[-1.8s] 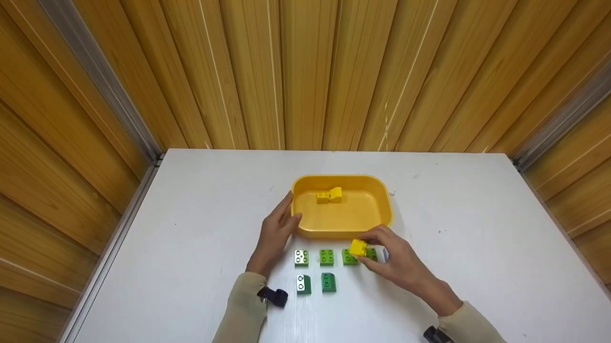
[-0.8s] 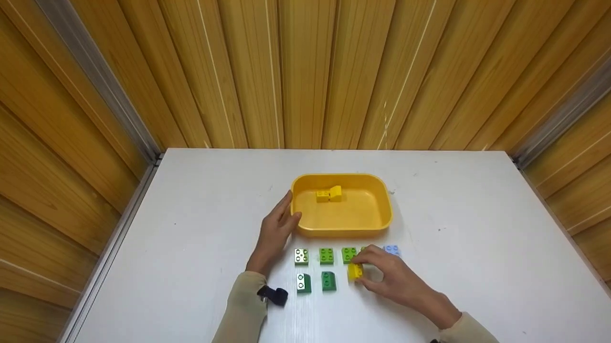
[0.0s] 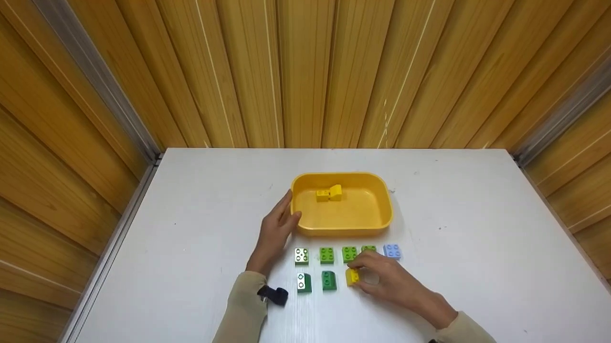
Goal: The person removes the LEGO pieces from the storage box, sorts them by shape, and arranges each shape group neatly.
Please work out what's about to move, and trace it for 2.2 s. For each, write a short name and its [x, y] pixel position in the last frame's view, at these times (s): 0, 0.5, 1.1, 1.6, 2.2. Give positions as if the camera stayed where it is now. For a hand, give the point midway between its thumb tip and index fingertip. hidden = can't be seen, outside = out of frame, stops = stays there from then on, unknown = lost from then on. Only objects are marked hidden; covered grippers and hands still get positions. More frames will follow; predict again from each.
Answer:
right hand: [358, 280] [357, 281] [354, 281] [355, 275] [353, 236]

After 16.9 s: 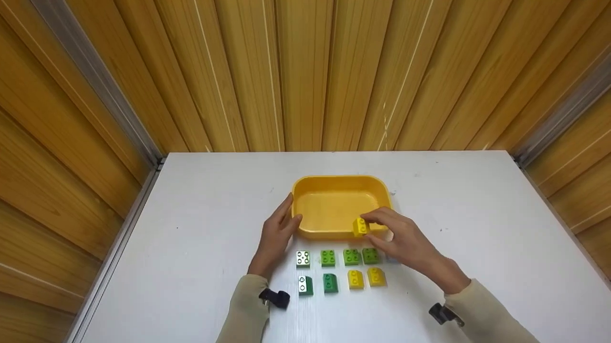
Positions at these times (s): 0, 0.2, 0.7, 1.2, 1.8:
yellow curved LEGO brick: [360, 227] [368, 234] [384, 247] [393, 259] [397, 270]
right hand: [368, 233] [376, 239] [391, 252] [400, 264] [402, 275]

